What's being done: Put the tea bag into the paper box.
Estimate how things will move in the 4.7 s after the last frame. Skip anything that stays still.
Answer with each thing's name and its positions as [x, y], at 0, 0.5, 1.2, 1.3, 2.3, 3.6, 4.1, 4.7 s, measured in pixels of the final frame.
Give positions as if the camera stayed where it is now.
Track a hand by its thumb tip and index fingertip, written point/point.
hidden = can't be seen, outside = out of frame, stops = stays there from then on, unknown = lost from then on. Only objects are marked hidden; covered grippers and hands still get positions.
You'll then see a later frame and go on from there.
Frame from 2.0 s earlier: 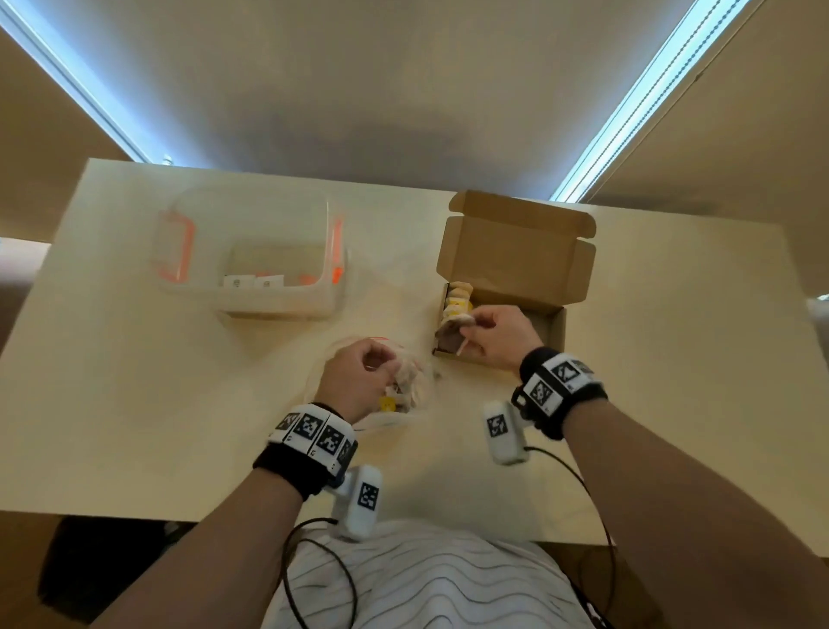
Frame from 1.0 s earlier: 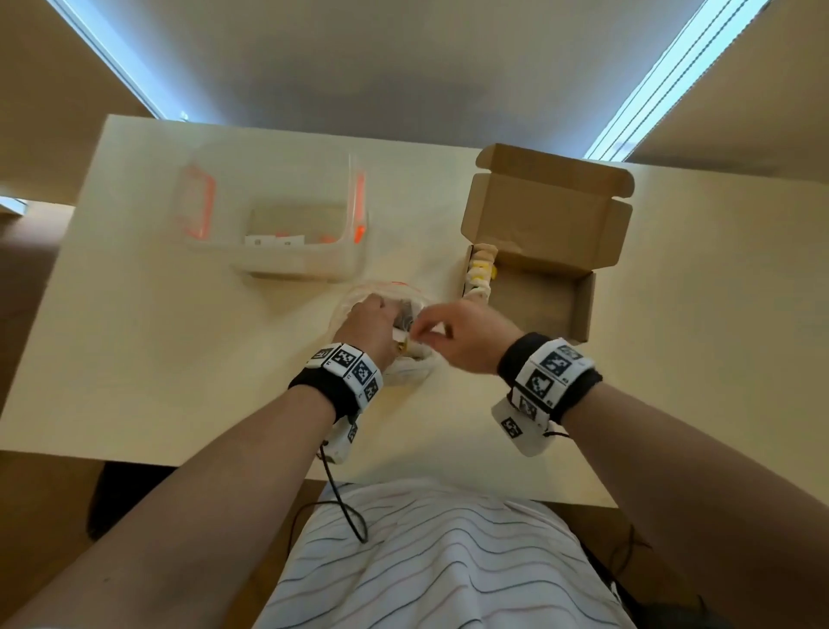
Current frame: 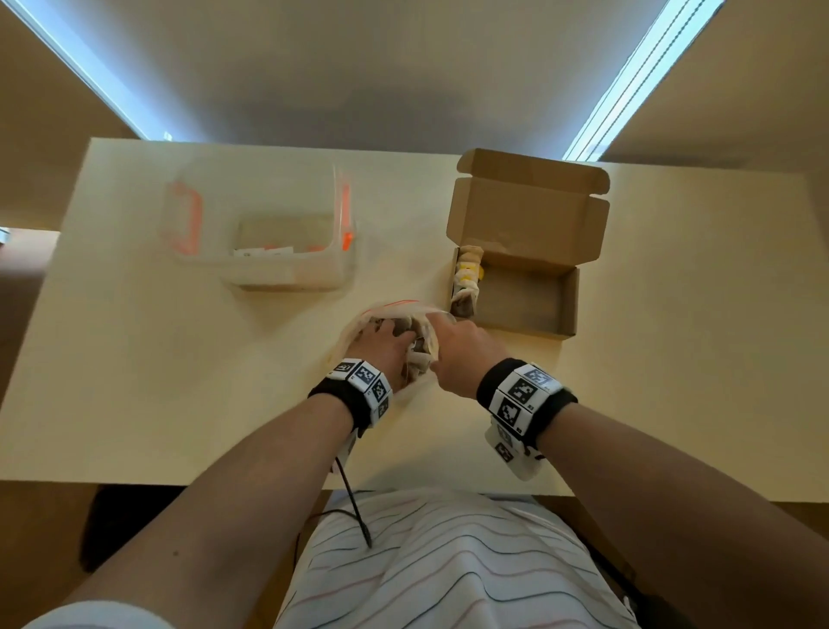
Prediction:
bunch of tea bags: hidden [394, 330] [360, 305] [354, 294] [318, 197] [384, 289] [288, 205] [339, 179]
pale tea bag: hidden hidden hidden hidden hidden [514, 222] [550, 207] hidden
left hand: [417, 363]/[414, 338] [397, 352]/[397, 316] [395, 289]/[380, 293] [389, 275]/[380, 278] [380, 141]/[385, 136] [415, 289]/[426, 257] [288, 167]/[299, 137] [363, 108]/[383, 106]
right hand: [437, 363]/[431, 326] [450, 356]/[433, 306] [451, 357]/[433, 319] [448, 357]/[433, 322] [426, 325]/[422, 322] [513, 190]/[508, 184] [555, 183]/[544, 164] [376, 236]/[378, 216]

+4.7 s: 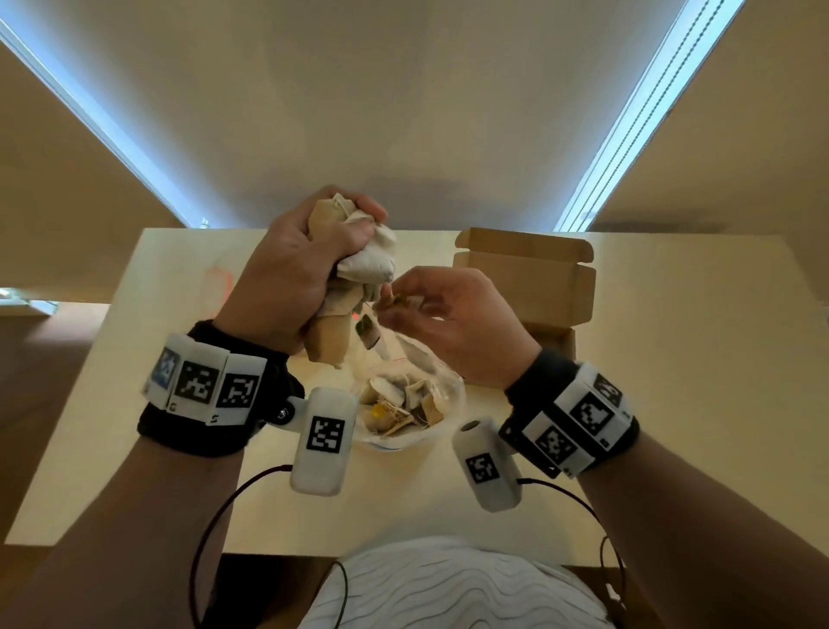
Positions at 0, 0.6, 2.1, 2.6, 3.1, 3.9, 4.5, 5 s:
bunch of tea bags: [347, 272] [350, 316] [361, 314] [364, 331] [358, 325] [359, 333] [266, 322] [305, 355]
pale tea bag: hidden hidden hidden hidden hidden [399, 309] [492, 262] [548, 229]
left hand: [366, 221]/[381, 220] [401, 293]/[394, 297] [390, 277]/[388, 277] [401, 307]/[399, 293] [397, 299]/[395, 299] [371, 263]/[380, 296] [295, 289]/[298, 288] [339, 344]/[344, 344]
right hand: [378, 314]/[380, 297] [403, 286]/[401, 266] [414, 308]/[407, 292] [428, 260]/[421, 265] [400, 311]/[404, 270] [400, 317]/[405, 305] [495, 262]/[505, 254] [545, 237]/[555, 211]

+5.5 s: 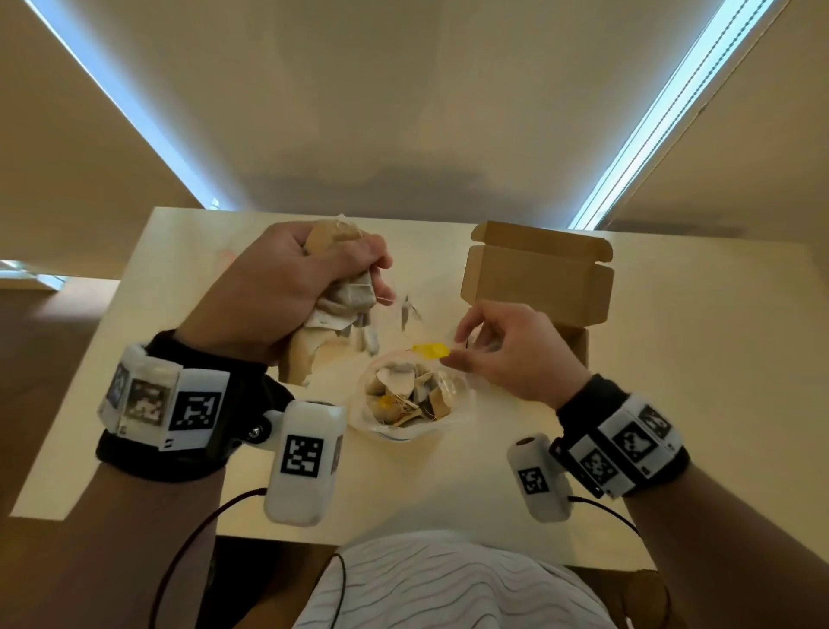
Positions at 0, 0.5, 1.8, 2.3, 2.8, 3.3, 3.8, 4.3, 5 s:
bunch of tea bags: [334, 296] [300, 286] [315, 318] [320, 308] [424, 316] [365, 298] [391, 357] [415, 360] [398, 366]
pale tea bag: hidden hidden [478, 351] [483, 367] [488, 364] [505, 356] [527, 261] [477, 300] [508, 308]
left hand: [380, 242]/[387, 273] [325, 194]/[352, 231] [366, 272]/[385, 166] [361, 265]/[386, 212] [472, 298]/[470, 304] [407, 257]/[402, 265] [430, 341]/[427, 336] [454, 325]/[459, 326] [428, 321]/[438, 337]
right hand: [441, 356]/[456, 344] [479, 319]/[468, 336] [428, 282]/[425, 276] [476, 284]/[459, 272] [471, 315]/[466, 288] [488, 365]/[471, 365] [524, 271]/[505, 248] [477, 309]/[472, 319] [511, 312]/[514, 300]

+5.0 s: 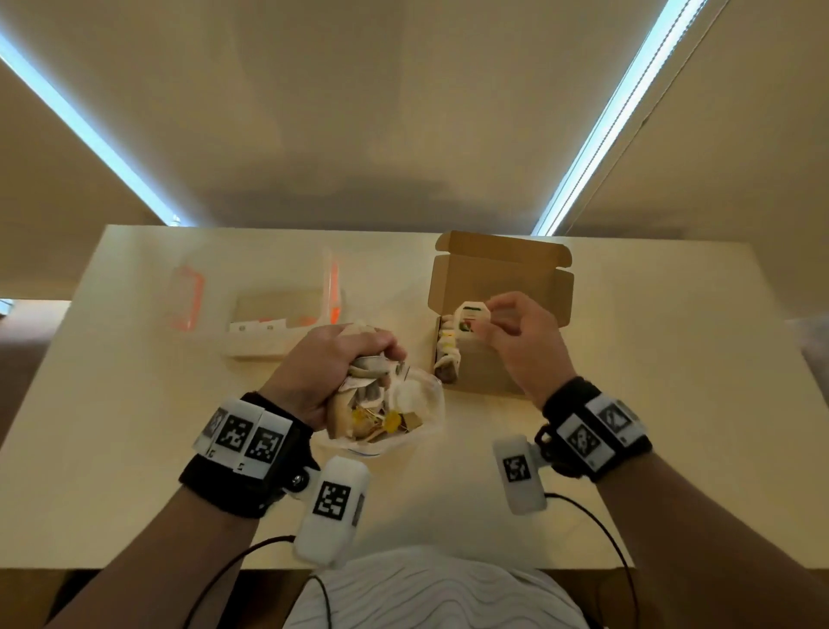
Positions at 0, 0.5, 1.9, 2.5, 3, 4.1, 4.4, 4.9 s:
bunch of tea bags: [360, 383] [325, 393] [336, 390] [333, 397] [339, 389] [380, 393] [385, 403] hidden
pale tea bag: [470, 318] [451, 369] [473, 342] [471, 334] [470, 328] hidden hidden [474, 331]
left hand: [389, 335]/[400, 351] [348, 350]/[362, 373] [355, 350]/[368, 362] [356, 355]/[367, 370] [353, 344]/[369, 357] [371, 349]/[390, 366] [369, 392]/[373, 372] [371, 378]/[368, 366]
right hand: [473, 322]/[476, 309] [449, 367]/[452, 359] [480, 351]/[483, 337] [479, 337]/[478, 346] [470, 335]/[474, 332] [395, 344]/[397, 345] [392, 317]/[394, 321] [492, 314]/[480, 315]

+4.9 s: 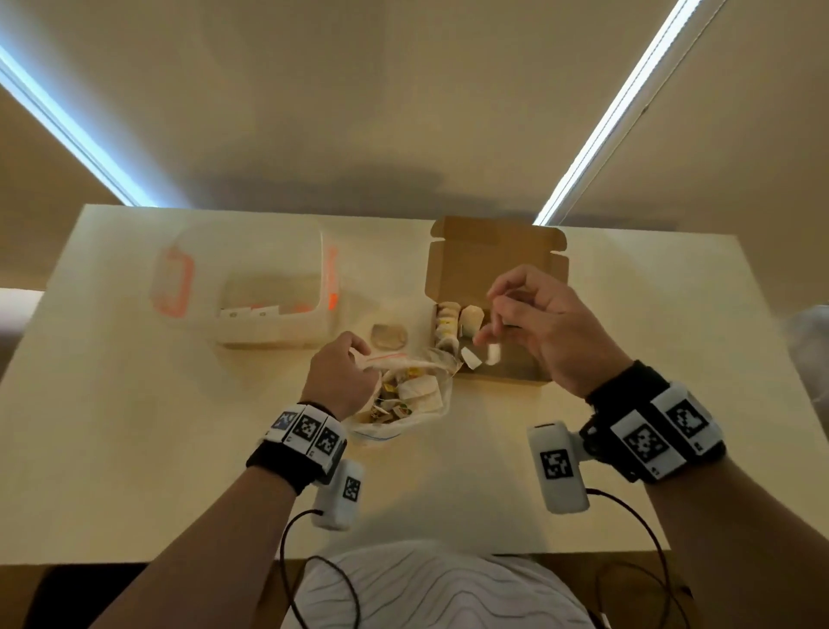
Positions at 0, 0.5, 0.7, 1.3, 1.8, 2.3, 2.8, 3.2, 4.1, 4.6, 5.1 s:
brown tea bag: hidden hidden hidden [466, 343] [448, 314] [483, 294] [509, 252] [486, 312] [482, 312] [483, 322] [483, 322]
greyish white tea bag: hidden hidden hidden hidden hidden hidden hidden [443, 421] [409, 422] [371, 396] [352, 398]
left hand: [371, 367]/[367, 355] [406, 372]/[403, 379] [415, 380]/[412, 381] [446, 355]/[431, 358] [415, 329]/[405, 327] [450, 315]/[445, 307] [507, 358]/[505, 378] [461, 383]/[461, 406] [425, 381]/[426, 408] [378, 343]/[387, 366] [361, 345]/[375, 366]
right hand: [500, 301]/[489, 302] [489, 312]/[479, 314] [483, 310]/[473, 312] [538, 304]/[531, 302] [471, 308]/[461, 323] [472, 301]/[470, 300] [515, 271]/[517, 268] [489, 325]/[489, 326] [488, 328]/[492, 317] [464, 385]/[452, 378] [457, 373]/[459, 377]

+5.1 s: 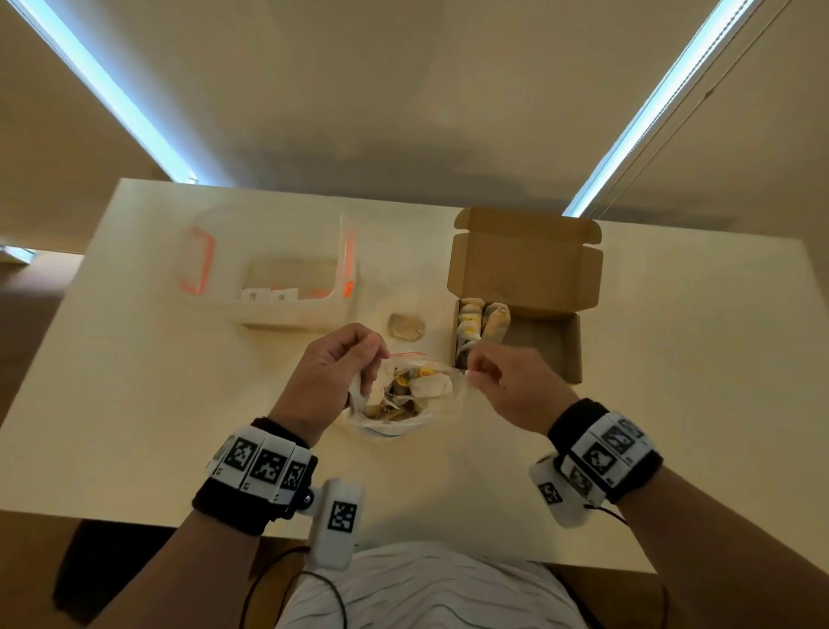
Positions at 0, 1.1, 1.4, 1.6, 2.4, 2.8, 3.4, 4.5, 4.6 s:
cream tea bag: hidden [464, 348] [441, 311] [425, 295] [459, 338] [555, 270] [459, 273] [464, 302] [466, 308]
greyish white tea bag: [358, 392] [389, 364] [399, 355] [386, 345] hidden hidden hidden hidden hidden
left hand: [371, 337]/[383, 360] [462, 338]/[461, 348] [442, 305]/[448, 310] [424, 292]/[417, 294] [462, 328]/[443, 318] [347, 272]/[338, 264] [462, 266]/[467, 271] [458, 284]/[465, 291] [453, 294]/[471, 300]
right hand: [471, 372]/[472, 376] [487, 335]/[481, 278] [439, 378]/[431, 339] [456, 346]/[453, 335] [464, 333]/[469, 322] [581, 257]/[563, 249] [476, 256]/[469, 235] [464, 299]/[474, 269] [463, 301]/[490, 263]

